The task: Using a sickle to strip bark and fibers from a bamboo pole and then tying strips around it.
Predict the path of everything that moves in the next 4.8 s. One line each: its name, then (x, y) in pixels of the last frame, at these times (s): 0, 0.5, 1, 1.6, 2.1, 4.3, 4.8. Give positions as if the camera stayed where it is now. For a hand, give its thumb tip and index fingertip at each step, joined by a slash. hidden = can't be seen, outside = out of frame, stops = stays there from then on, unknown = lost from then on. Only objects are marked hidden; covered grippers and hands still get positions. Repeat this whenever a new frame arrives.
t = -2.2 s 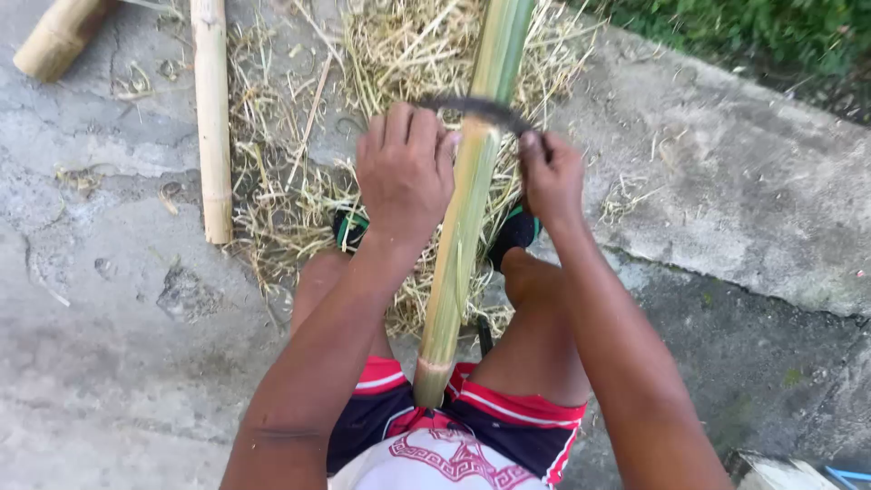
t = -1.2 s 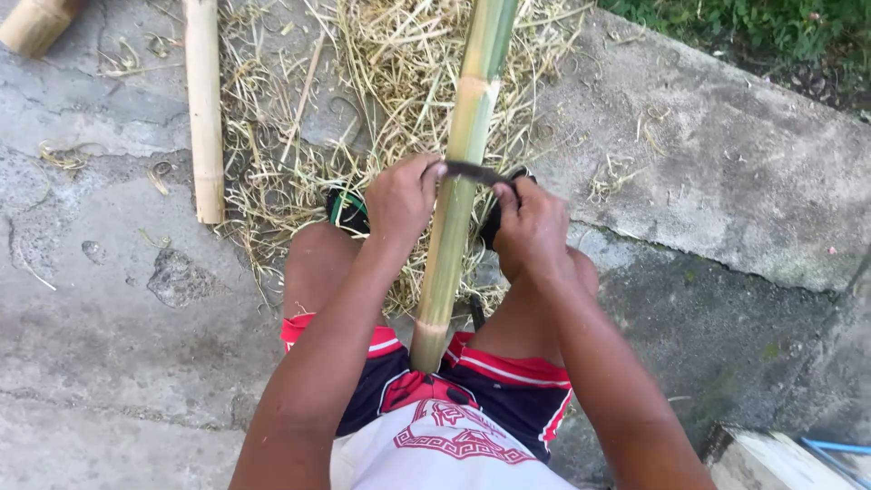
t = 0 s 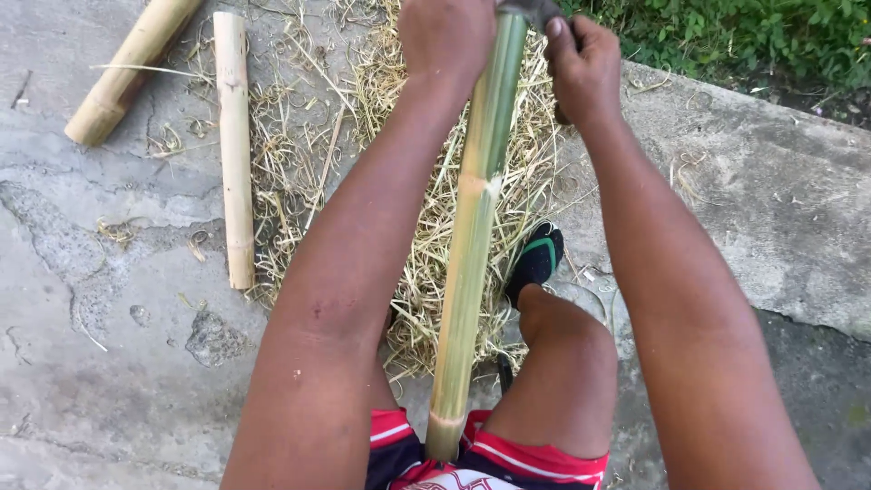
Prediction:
curved metal sickle: (533, 8) hidden hidden (505, 114) (498, 174) hidden (519, 27)

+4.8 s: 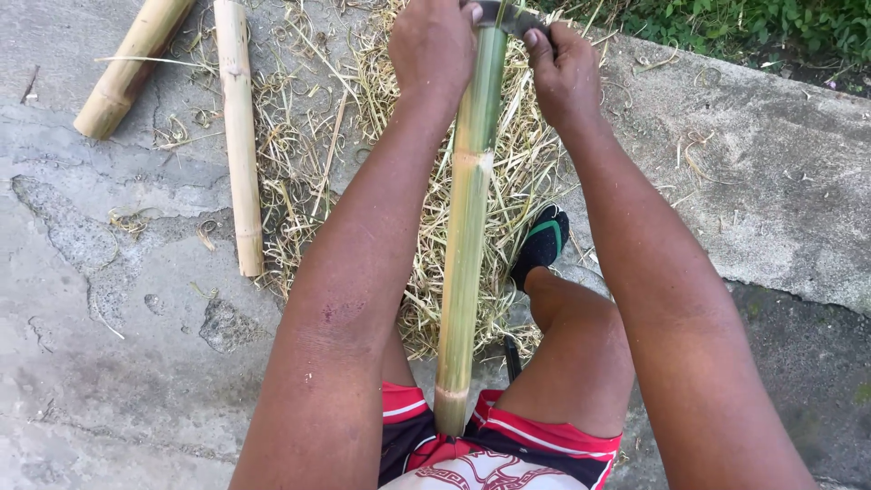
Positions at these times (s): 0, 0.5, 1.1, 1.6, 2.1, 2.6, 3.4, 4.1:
curved metal sickle: (517, 19) (501, 127) (496, 145) (496, 146) (492, 146) (496, 148) (501, 264) (550, 196)
long green bamboo pole: (467, 215) (467, 215) (467, 215) (467, 215) (467, 215) (467, 215) (467, 215) (477, 237)
left hand: (477, 4)/(458, 18) (472, 116)/(453, 121) (459, 142)/(445, 151) (460, 133)/(444, 145) (460, 130)/(441, 138) (453, 138)/(447, 153) (444, 292)/(429, 271) (491, 274)/(455, 219)
right hand: (529, 28)/(537, 58) (515, 135)/(520, 158) (509, 159)/(514, 184) (507, 162)/(512, 182) (501, 164)/(502, 188) (512, 157)/(528, 179) (525, 286)/(524, 298) (552, 240)/(534, 254)

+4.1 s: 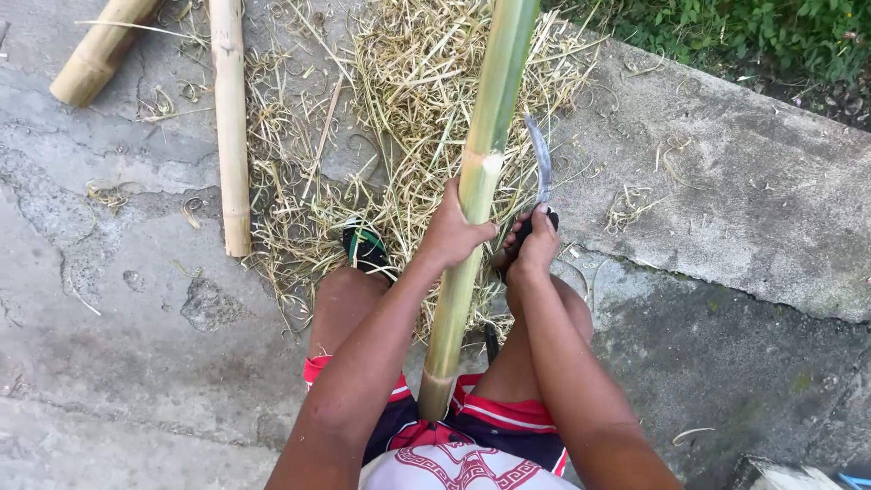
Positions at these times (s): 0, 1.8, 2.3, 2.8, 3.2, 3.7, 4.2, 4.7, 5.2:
curved metal sickle: (543, 166) hidden hidden outside outside (505, 19) (495, 75) (495, 89) (495, 89)
long green bamboo pole: (474, 204) (474, 162) stops

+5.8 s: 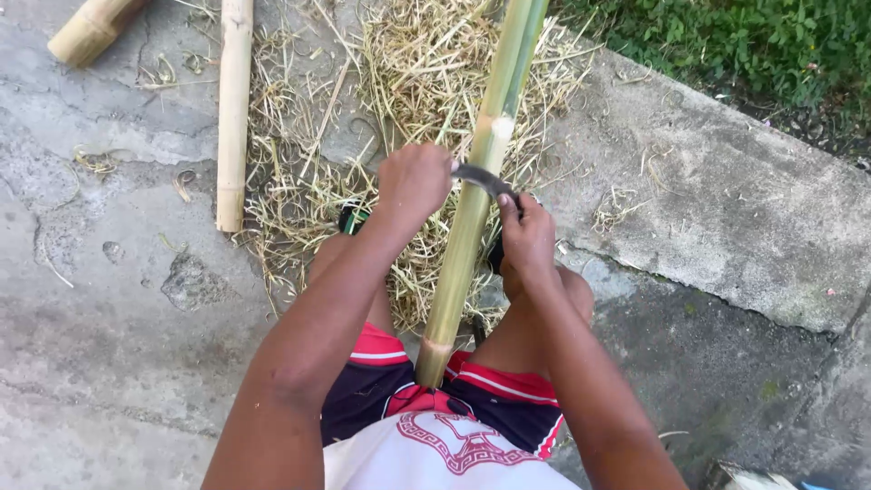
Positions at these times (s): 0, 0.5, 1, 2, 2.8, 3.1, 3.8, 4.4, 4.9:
curved metal sickle: (489, 181) (524, 35) outside outside (510, 124) (510, 132) outside hidden hidden
left hand: (448, 164)/(441, 177) (483, 14)/(477, 31) outside outside (473, 106)/(467, 115) (468, 117)/(459, 136) outside outside outside
right hand: (505, 196)/(509, 214) (544, 54)/(546, 83) outside outside/(561, 35) (527, 133)/(533, 154) (526, 148)/(528, 174) outside/(570, 27) outside outside

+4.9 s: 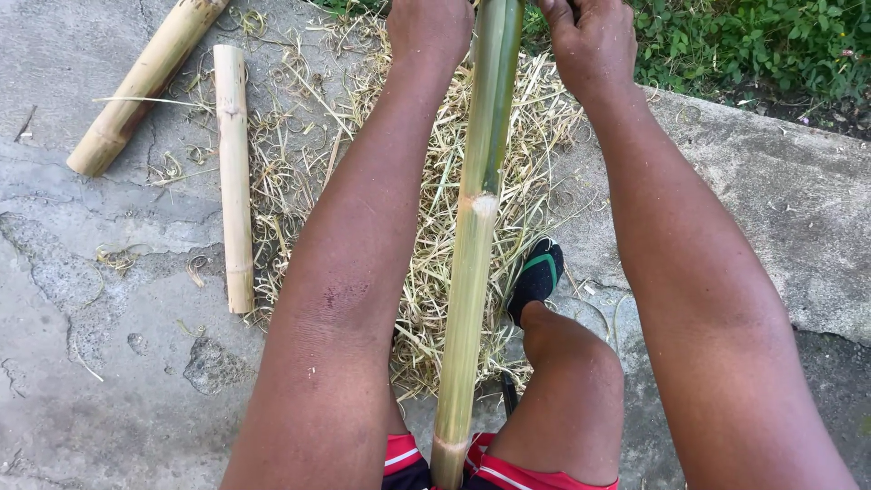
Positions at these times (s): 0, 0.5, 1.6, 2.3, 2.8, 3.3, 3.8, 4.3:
curved metal sickle: hidden (528, 15) (514, 113) (509, 154) (509, 172) (505, 215) (516, 147) outside
left hand: outside/(453, 2) (463, 3)/(460, 28) (466, 106)/(467, 108) (461, 147)/(461, 147) (459, 166)/(461, 159) (450, 218)/(452, 229) (471, 141)/(463, 123) outside
right hand: outside/(555, 13) (543, 22)/(558, 52) (534, 125)/(544, 152) (525, 168)/(538, 187) (524, 185)/(536, 202) (520, 229)/(530, 249) (531, 161)/(537, 182) outside

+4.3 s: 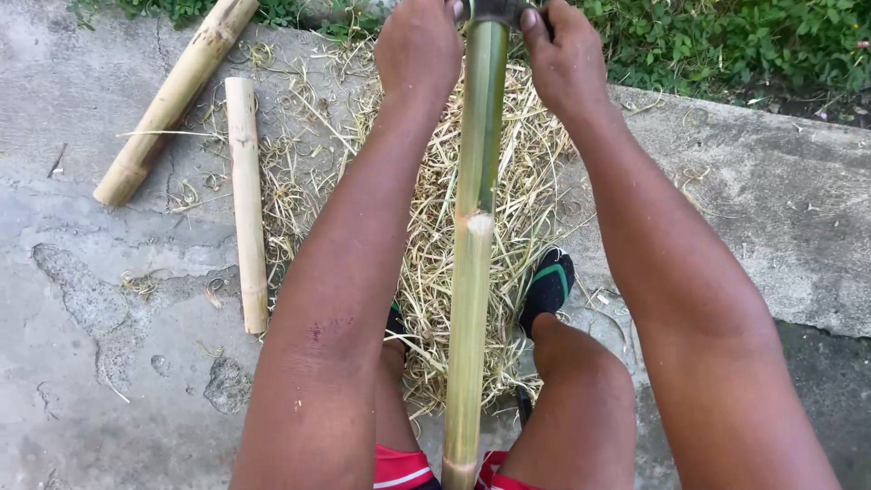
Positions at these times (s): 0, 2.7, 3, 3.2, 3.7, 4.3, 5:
curved metal sickle: (506, 8) hidden hidden (533, 57) (513, 68) (504, 106) (495, 169)

